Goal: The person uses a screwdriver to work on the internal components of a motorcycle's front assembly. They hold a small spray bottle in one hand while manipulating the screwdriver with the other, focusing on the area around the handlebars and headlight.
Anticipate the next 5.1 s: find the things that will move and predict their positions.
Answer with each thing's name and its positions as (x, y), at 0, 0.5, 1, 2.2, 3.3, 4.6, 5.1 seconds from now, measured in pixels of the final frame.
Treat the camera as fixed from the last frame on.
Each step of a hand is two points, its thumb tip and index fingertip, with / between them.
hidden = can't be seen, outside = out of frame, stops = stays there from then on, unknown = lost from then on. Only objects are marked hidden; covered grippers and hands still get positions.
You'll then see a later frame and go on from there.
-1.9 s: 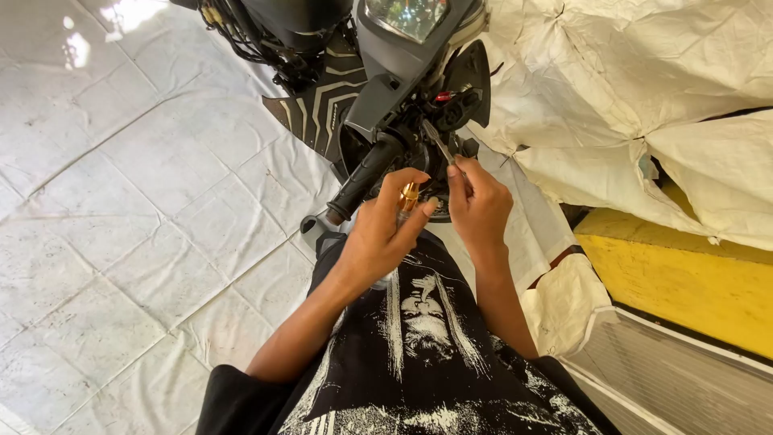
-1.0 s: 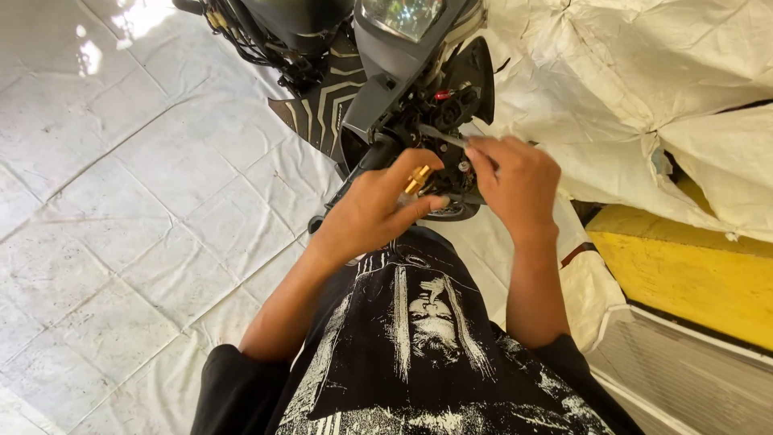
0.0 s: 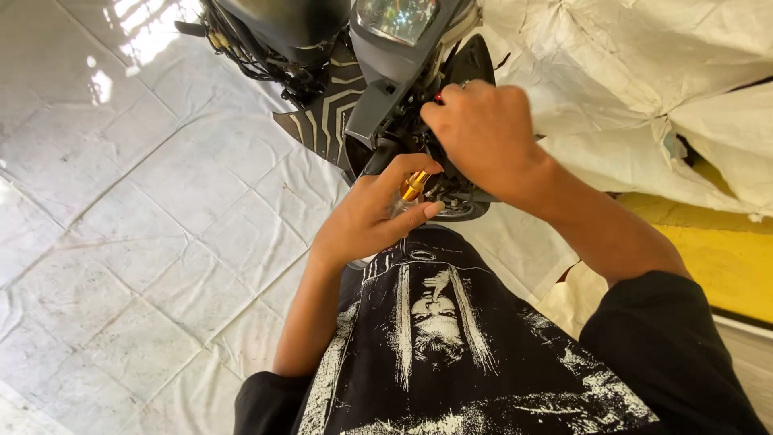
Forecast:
translucent toothbrush: (461, 138) (459, 137) (491, 160) (459, 139) (470, 128) (450, 152) (479, 134)
left hand: (435, 205)/(437, 162) (437, 214)/(443, 172) (428, 205)/(428, 167) (428, 200)/(421, 166) (420, 189)/(411, 153) stops
right hand: (451, 109)/(447, 119) (480, 146)/(493, 153) (501, 172)/(504, 172) (474, 138)/(464, 139) (485, 115)/(478, 129) (471, 141)/(461, 151) (497, 126)/(476, 130)

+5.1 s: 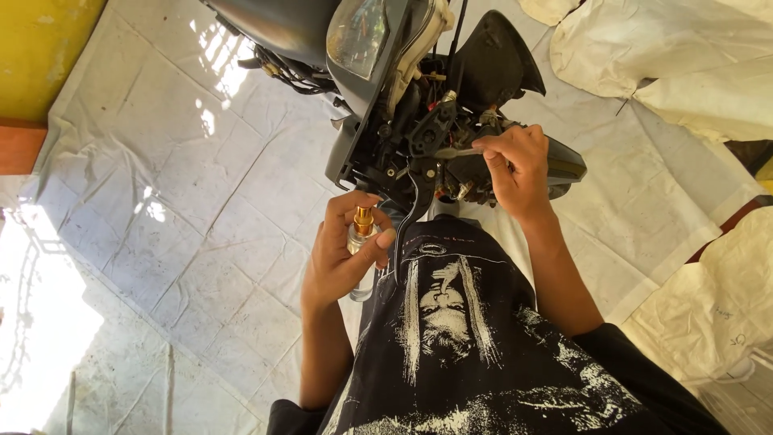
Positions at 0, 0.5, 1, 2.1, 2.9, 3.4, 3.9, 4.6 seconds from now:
translucent toothbrush: (469, 152) (458, 150) (436, 161) (437, 167) (393, 148) (389, 147) (397, 144) (401, 158)
left hand: (389, 233)/(376, 201) (383, 235)/(368, 200) (381, 234)/(365, 198) (392, 219)/(374, 197) (381, 225)/(362, 190) (382, 229)/(367, 192) stops
right hand: (487, 141)/(468, 146) (475, 134)/(462, 143) (456, 148)/(448, 159) (457, 168)/(452, 164) (434, 142)/(409, 148) (416, 136)/(427, 151) (432, 138)/(420, 141) (438, 170)/(417, 168)

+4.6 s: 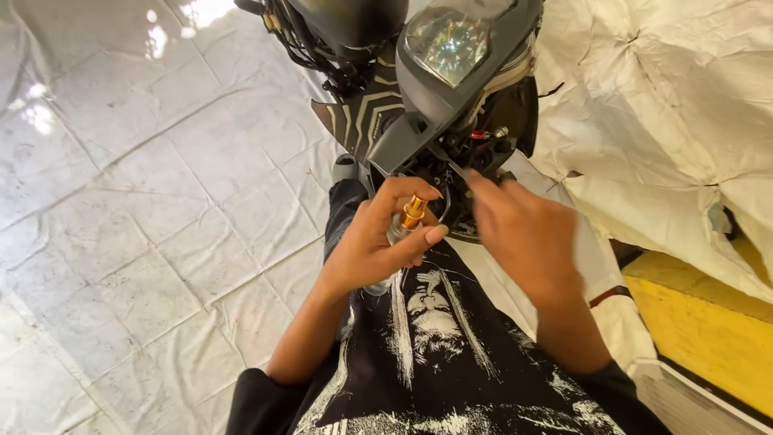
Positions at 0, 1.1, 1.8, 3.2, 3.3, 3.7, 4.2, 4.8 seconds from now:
clear spray bottle with gold nozzle: (400, 231) (397, 232) (396, 235) (397, 239) (399, 241) stops
translucent toothbrush: (458, 169) (470, 187) (471, 190) (465, 193) (463, 197) (491, 178) hidden hidden
left hand: (437, 231)/(433, 191) (427, 220)/(420, 184) (416, 213)/(405, 177) (400, 206)/(386, 168) (401, 208)/(388, 170) (416, 208)/(402, 173) stops
right hand: (490, 192)/(471, 184) (483, 204)/(476, 208) (486, 203)/(476, 217) (474, 214)/(470, 209) (475, 217)/(471, 201) (518, 167)/(509, 167) (506, 118)/(502, 129) (492, 112)/(494, 127)

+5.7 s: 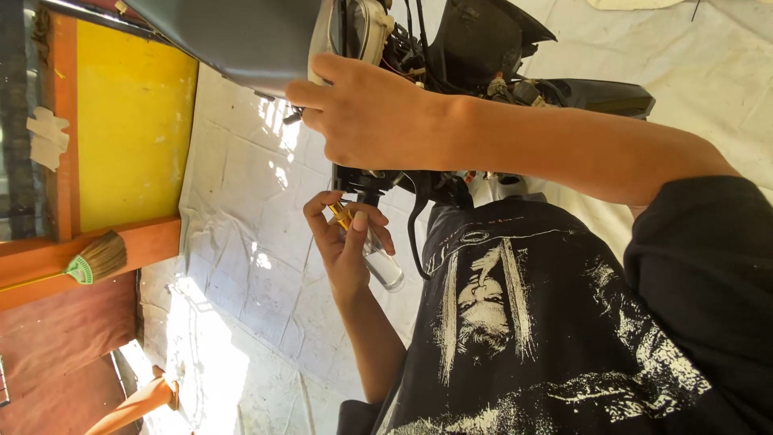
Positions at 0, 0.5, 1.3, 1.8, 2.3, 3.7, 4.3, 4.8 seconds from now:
translucent toothbrush: hidden (371, 160) (405, 132) (402, 142) (400, 142) (373, 153) (377, 153) (381, 147)
left hand: (359, 216)/(336, 197) (379, 231)/(340, 199) (400, 221)/(368, 199) (390, 214)/(361, 192) (381, 215)/(356, 194) (374, 214)/(350, 193) (379, 217)/(351, 194) (378, 217)/(356, 195)
right hand: (346, 111)/(364, 114) (358, 104)/(364, 104) (427, 136)/(423, 127) (432, 143)/(414, 143) (431, 149)/(410, 144) (392, 146)/(391, 152) (401, 148)/(397, 149) (402, 134)/(406, 138)

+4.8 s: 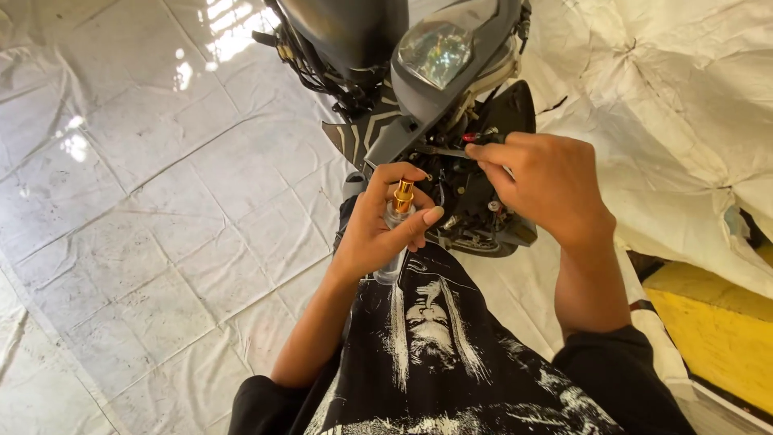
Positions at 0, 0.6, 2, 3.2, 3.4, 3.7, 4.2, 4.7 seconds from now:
clear spray bottle with gold nozzle: (397, 220) (396, 219) (397, 218) (403, 228) (404, 227) (409, 224) (446, 208) (456, 185)
translucent toothbrush: (457, 153) (478, 124) (522, 142) (496, 135) (515, 134) (504, 146) (593, 143) (561, 196)
left hand: (432, 212)/(418, 179) (433, 214)/(416, 176) (433, 209)/(418, 176) (436, 239)/(432, 200) (436, 242)/(433, 203) (441, 239)/(444, 197) (464, 217)/(472, 171) (467, 194)/(478, 142)
right hand: (487, 157)/(483, 163) (499, 119)/(490, 114) (550, 147)/(536, 140) (517, 113)/(514, 121) (536, 112)/(541, 113) (522, 138)/(524, 135) (604, 147)/(596, 147) (573, 197)/(568, 196)

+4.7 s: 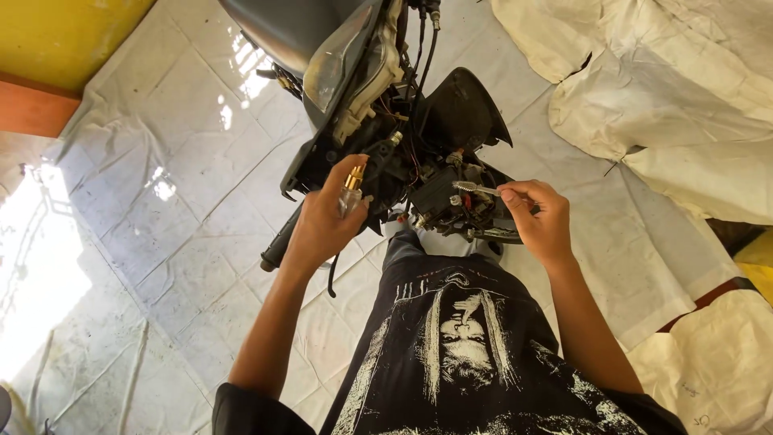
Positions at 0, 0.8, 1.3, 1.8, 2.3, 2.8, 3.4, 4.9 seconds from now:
clear spray bottle with gold nozzle: (349, 201) (346, 206) (341, 208) (282, 229) stops
translucent toothbrush: (490, 191) (441, 188) (408, 151) (387, 136) (389, 144) (382, 150) (375, 184) (381, 203)
left hand: (364, 207)/(364, 158) (353, 211)/(361, 168) (352, 210)/(351, 163) (316, 226)/(278, 194) (311, 228)/(282, 188) (308, 226)/(284, 178) (313, 230)/(291, 182) (313, 227)/(285, 180)
right hand: (502, 190)/(499, 190) (451, 191)/(449, 188) (422, 148)/(419, 144) (407, 99)/(397, 106) (406, 114)/(405, 129) (400, 126)/(399, 140) (386, 194)/(396, 199) (392, 220)/(381, 202)

